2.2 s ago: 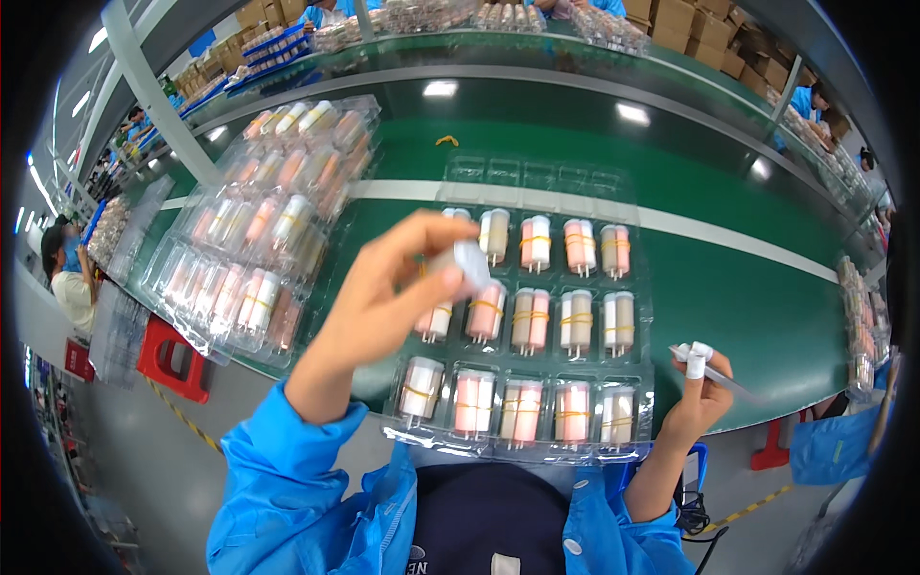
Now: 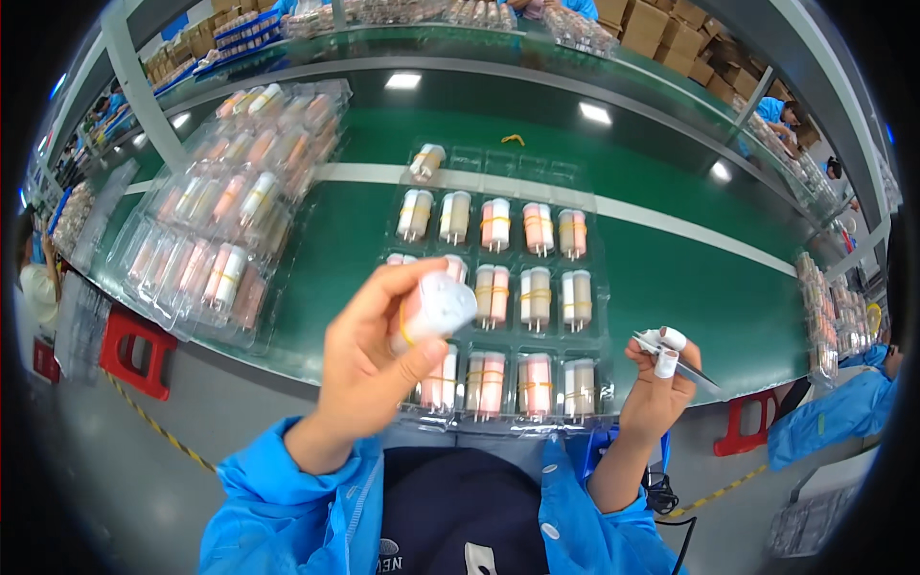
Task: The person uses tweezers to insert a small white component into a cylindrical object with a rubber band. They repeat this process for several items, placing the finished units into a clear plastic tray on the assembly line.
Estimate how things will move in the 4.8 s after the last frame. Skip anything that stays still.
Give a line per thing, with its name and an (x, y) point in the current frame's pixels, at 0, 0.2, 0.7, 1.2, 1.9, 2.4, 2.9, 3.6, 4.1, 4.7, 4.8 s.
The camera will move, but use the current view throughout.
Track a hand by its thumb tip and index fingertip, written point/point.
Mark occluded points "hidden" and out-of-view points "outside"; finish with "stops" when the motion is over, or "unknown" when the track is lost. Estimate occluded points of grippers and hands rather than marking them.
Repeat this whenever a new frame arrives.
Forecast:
metal tweezers: (678, 364) (641, 408) (575, 401) (567, 390) (562, 389) (568, 363) (576, 401) (557, 392) (554, 392) (554, 401) (555, 401)
rubber-banded cylinder bundle, pink, white and beige: (431, 310) (451, 363) (456, 392) (454, 389) (449, 390) (460, 399) (452, 381) stops
left hand: (443, 332)/(433, 248) (464, 396)/(458, 323) (466, 422)/(476, 350) (463, 422)/(474, 350) (462, 422)/(473, 353) (467, 424)/(491, 369) (465, 407)/(450, 343) (461, 388)/(462, 350) stops
right hand: (662, 350)/(661, 333) (601, 409)/(612, 378) (508, 400)/(514, 372) (504, 389)/(507, 364) (503, 387)/(503, 369) (513, 386)/(502, 377) (520, 402)/(529, 364) (493, 391)/(501, 365) (494, 389)/(501, 365) (491, 390)/(500, 367) (492, 389)/(496, 370)

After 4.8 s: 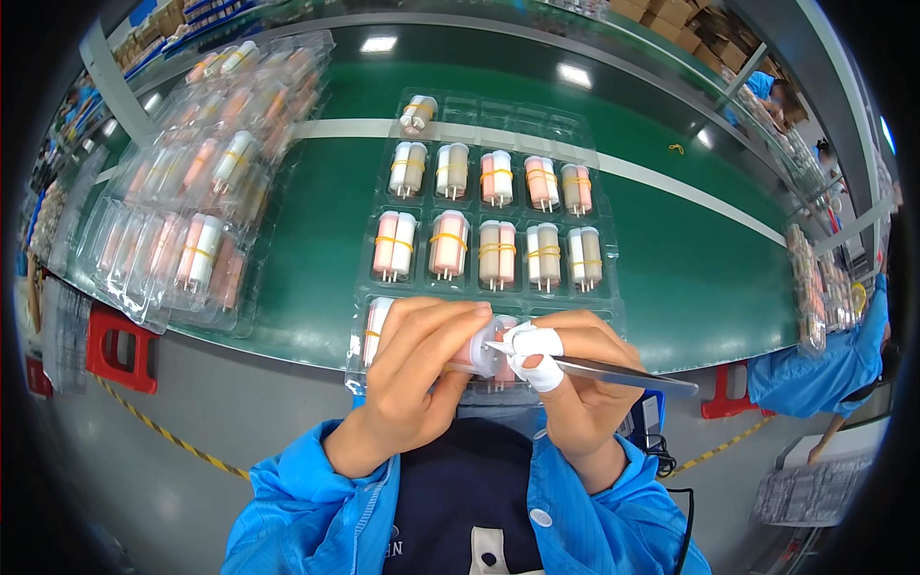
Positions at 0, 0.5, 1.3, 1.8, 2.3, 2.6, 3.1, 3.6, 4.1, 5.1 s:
metal tweezers: (592, 369) (599, 354) (592, 357) (602, 346) (597, 357) (594, 364) (589, 366) (588, 370) (598, 362) (587, 345)
left hand: (470, 356)/(485, 313) (471, 361)/(480, 307) (454, 363)/(475, 308) (467, 360)/(485, 315) (464, 364)/(471, 313) (474, 363)/(464, 314) (458, 361)/(467, 324) (465, 361)/(468, 330) (462, 363)/(479, 329) (472, 366)/(466, 311)

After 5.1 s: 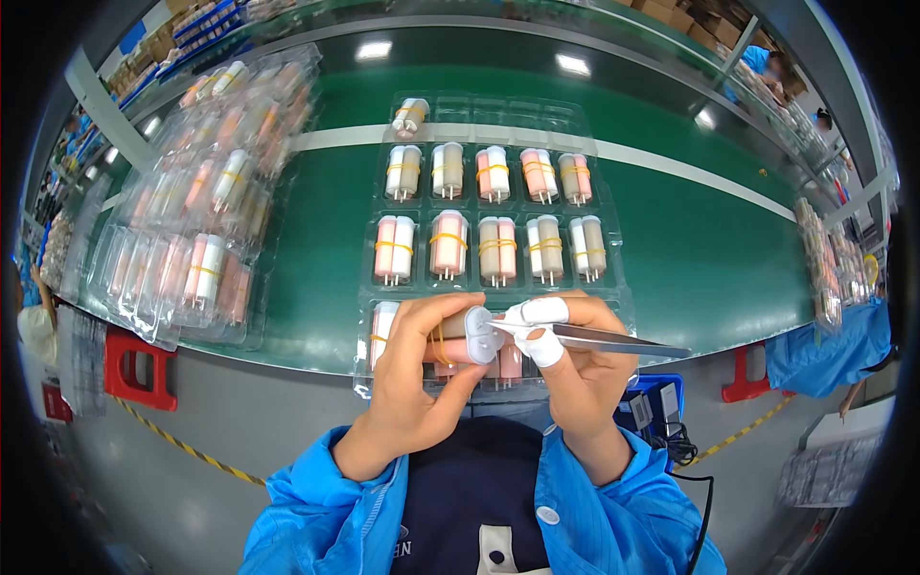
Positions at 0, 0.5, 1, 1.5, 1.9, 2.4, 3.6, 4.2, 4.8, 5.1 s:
metal tweezers: (589, 338) (589, 352) (587, 350) (591, 349) (606, 327) (591, 357) (593, 355) (596, 347) (603, 353) (602, 358)
rubber-banded cylinder bundle, pink, white and beige: (463, 338) (468, 346) (469, 345) (472, 344) (476, 354) (465, 346) (468, 356) stops
left hand: (477, 365)/(466, 310) (473, 360)/(470, 315) (469, 362)/(475, 316) (469, 359)/(477, 313) (471, 362)/(493, 327) (479, 360)/(461, 313) (488, 382)/(478, 325) (487, 381)/(478, 322) (487, 385)/(471, 330) (486, 391)/(469, 330)
right hand: (528, 337)/(531, 312) (521, 353)/(528, 327) (522, 349)/(528, 325) (519, 345)/(523, 323) (533, 345)/(527, 333) (525, 362)/(527, 338) (524, 354)/(526, 327) (532, 348)/(533, 325) (534, 349)/(535, 330) (532, 360)/(536, 334)

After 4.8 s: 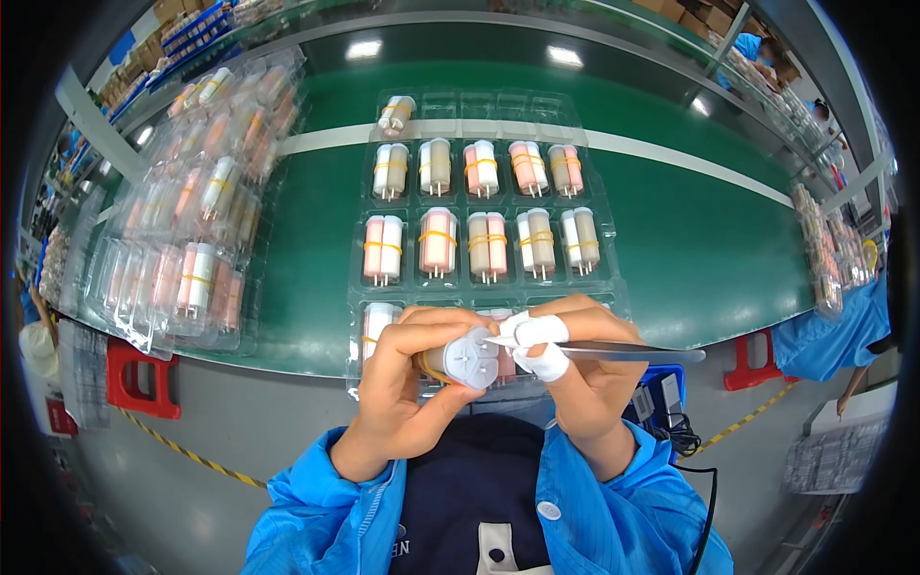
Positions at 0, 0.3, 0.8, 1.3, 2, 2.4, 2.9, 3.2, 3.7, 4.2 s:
metal tweezers: (597, 349) (596, 355) (606, 338) (620, 303) (590, 321) (584, 354) (579, 350) (578, 348) (581, 346) hidden
rubber-banded cylinder bundle, pink, white and beige: (459, 359) (456, 359) (470, 365) (447, 343) (462, 349) stops
left hand: (480, 384)/(461, 329) (479, 391)/(458, 329) (479, 384)/(483, 344) (468, 372)/(442, 314) (475, 384)/(467, 298) (485, 380)/(464, 323) (480, 373)/(464, 320) (476, 371)/(464, 319) (477, 372)/(468, 320) (471, 367)/(465, 320)
right hand: (525, 347)/(525, 327) (523, 358)/(526, 332) (522, 352)/(513, 337) (575, 321)/(568, 283) (540, 338)/(539, 309) (512, 364)/(521, 330) (511, 356)/(518, 325) (510, 354)/(515, 325) (517, 352)/(523, 327) unknown

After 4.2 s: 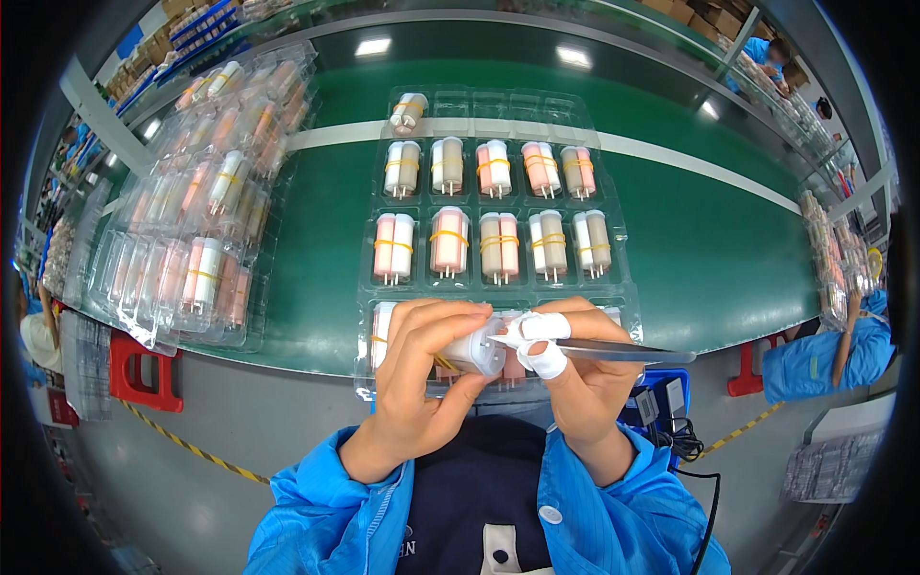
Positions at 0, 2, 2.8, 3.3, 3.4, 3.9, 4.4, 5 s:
metal tweezers: hidden (607, 347) (589, 361) (589, 368) (591, 367) (592, 381) (633, 358) (697, 304)
rubber-banded cylinder bundle, pink, white and beige: (471, 349) (461, 346) (453, 350) (452, 353) (453, 352) (451, 357) (475, 353) (452, 97)
left hand: (480, 369)/(476, 321) (434, 352)/(476, 294) (407, 335)/(488, 302) (410, 330)/(489, 299) (408, 327)/(489, 299) (403, 323)/(488, 296) (457, 379)/(468, 292) (452, 108)/(444, 82)

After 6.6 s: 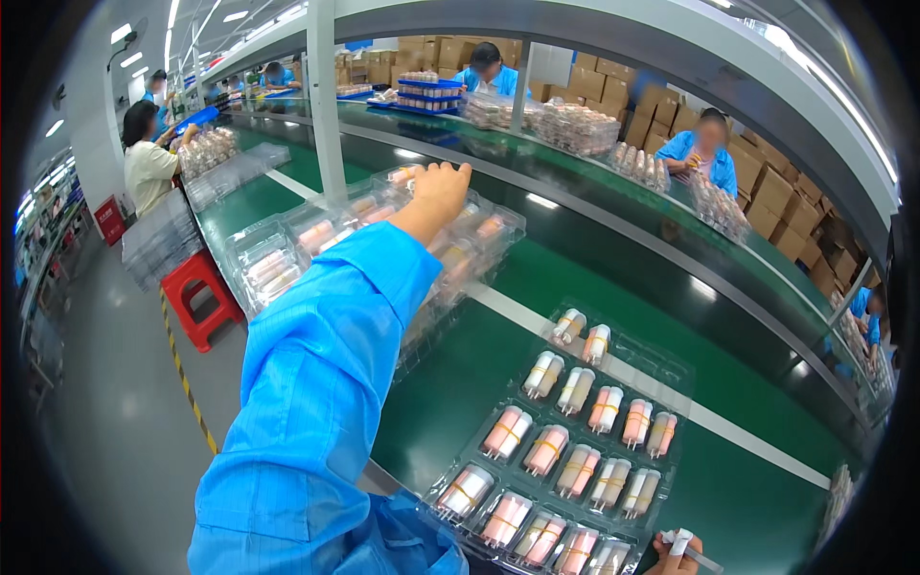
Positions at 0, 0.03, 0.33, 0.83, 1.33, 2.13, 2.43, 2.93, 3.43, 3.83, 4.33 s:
metal tweezers: (693, 553) (693, 555) (695, 550) outside outside outside outside (619, 573) (627, 568) (612, 570) (611, 567)
rubber-banded cylinder bundle, mostly white: hidden hidden (515, 144) (541, 527) (530, 537) (528, 533) (528, 536) (525, 542) (521, 538) stops
left hand: (458, 194)/(462, 173) (460, 192)/(463, 170) (528, 130)/(504, 113) (539, 549)/(572, 512) (528, 563)/(569, 523) (524, 556)/(567, 518) (523, 559)/(566, 518) (520, 557)/(564, 527) (519, 564)/(562, 522) stops
right hand: (680, 540)/(683, 534) (680, 541)/(683, 534) (687, 533)/(687, 526) (678, 572)/(684, 556) outside/(577, 562) (556, 564)/(574, 547) (559, 564)/(575, 551) (559, 563)/(566, 554) (589, 568)/(604, 543) (563, 561)/(583, 540) (562, 555)/(578, 537)

